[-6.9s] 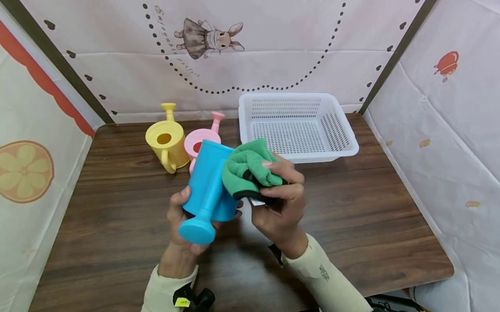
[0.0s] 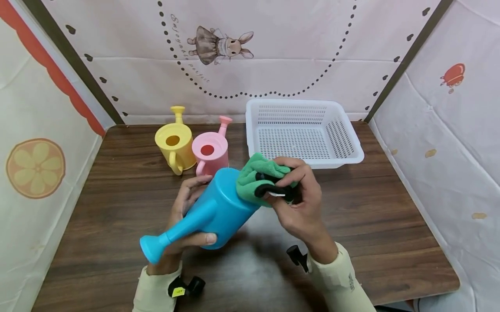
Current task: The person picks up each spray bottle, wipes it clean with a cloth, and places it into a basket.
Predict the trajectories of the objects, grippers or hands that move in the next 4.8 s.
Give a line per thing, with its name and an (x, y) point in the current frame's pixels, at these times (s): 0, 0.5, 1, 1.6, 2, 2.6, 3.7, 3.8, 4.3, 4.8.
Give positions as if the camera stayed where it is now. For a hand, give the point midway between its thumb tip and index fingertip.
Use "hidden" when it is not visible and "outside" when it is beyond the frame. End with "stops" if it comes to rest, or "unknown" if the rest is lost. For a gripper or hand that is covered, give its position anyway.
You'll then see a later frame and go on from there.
blue watering can: (221, 211) (230, 215) (223, 193) (218, 190) (215, 189) (218, 209) (204, 209) (202, 208) (218, 209) (200, 197)
green cloth with black trim: (262, 179) (254, 175) (251, 178) (253, 173) (251, 180) (254, 183) (249, 187) (250, 191) (248, 186) (249, 190)
left hand: (205, 200) (223, 201) (220, 190) (215, 193) (210, 188) (214, 195) (194, 199) (192, 197) (200, 191) (189, 190)
right hand: (261, 185) (254, 182) (252, 191) (249, 184) (248, 187) (256, 189) (252, 193) (253, 195) (253, 197) (252, 199)

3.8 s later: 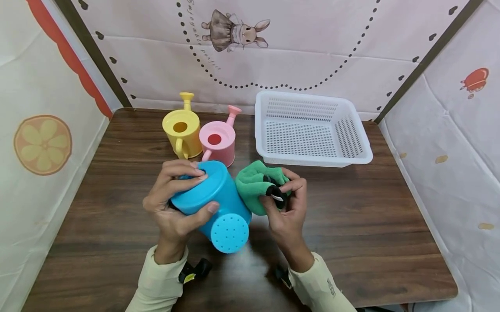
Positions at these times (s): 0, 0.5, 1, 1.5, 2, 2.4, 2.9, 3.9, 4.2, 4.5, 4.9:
blue watering can: (212, 199) (226, 202) (210, 188) (215, 188) (211, 188) (214, 191) (200, 177) (229, 185) (216, 180) (203, 172) (197, 170)
green cloth with black trim: (259, 185) (259, 181) (259, 184) (257, 181) (260, 186) (259, 174) (254, 181) (274, 181) (296, 172) (280, 184) (272, 165)
left hand: (202, 188) (209, 182) (200, 181) (206, 187) (201, 182) (203, 190) (194, 176) (218, 181) (207, 176) (196, 166) (198, 169)
right hand: (262, 190) (264, 192) (261, 194) (263, 190) (260, 193) (262, 184) (256, 190) (271, 187) (294, 179) (285, 195) (270, 180)

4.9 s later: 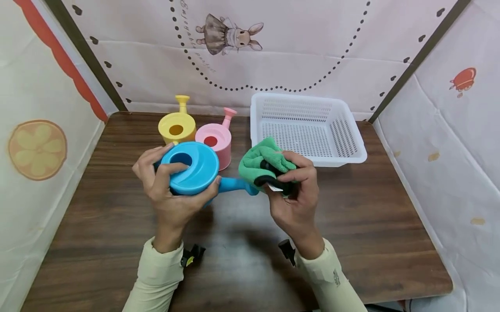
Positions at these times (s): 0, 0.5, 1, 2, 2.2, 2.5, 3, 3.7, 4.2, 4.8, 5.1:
blue watering can: (191, 172) (196, 168) (206, 180) (217, 144) (226, 146) (231, 147) (220, 139) (225, 152) (237, 159) (225, 143) (239, 154)
green cloth with black trim: (265, 166) (260, 178) (255, 169) (230, 160) (255, 137) (242, 120) (244, 144) (239, 142) (257, 135) (249, 149) (258, 130)
left hand: (192, 170) (195, 170) (204, 191) (218, 148) (222, 145) (229, 141) (220, 139) (233, 149) (236, 155) (227, 143) (235, 150)
right hand: (264, 180) (261, 192) (258, 180) (231, 168) (244, 144) (232, 128) (238, 151) (235, 151) (248, 145) (245, 157) (248, 139)

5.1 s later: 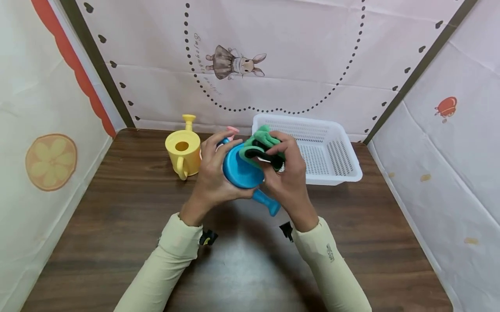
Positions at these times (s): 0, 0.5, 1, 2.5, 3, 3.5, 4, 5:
blue watering can: (242, 169) (239, 179) (222, 154) (228, 159) (231, 166) (220, 156) (207, 154) (207, 170)
green cloth with black trim: (261, 147) (248, 158) (292, 161) (280, 148) (279, 147) (271, 163) (243, 185) (252, 176)
left hand: (239, 165) (241, 169) (203, 140) (201, 145) (206, 151) (194, 142) (177, 139) (182, 145)
right hand: (252, 155) (244, 168) (284, 168) (276, 153) (276, 154) (265, 170) (244, 193) (245, 177)

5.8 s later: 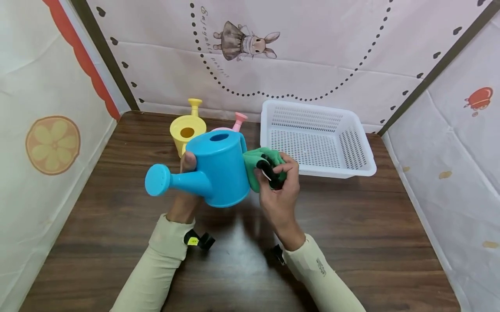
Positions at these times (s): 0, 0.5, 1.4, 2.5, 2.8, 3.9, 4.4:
blue watering can: (220, 167) (230, 170) (249, 174) (242, 160) (241, 155) (272, 148) (284, 129)
green cloth with black trim: (263, 168) (279, 146) (266, 147) (275, 150) (257, 170) (309, 154) (367, 146)
right hand: (257, 168) (269, 147) (265, 157) (271, 158) (260, 177) (304, 161) (363, 152)

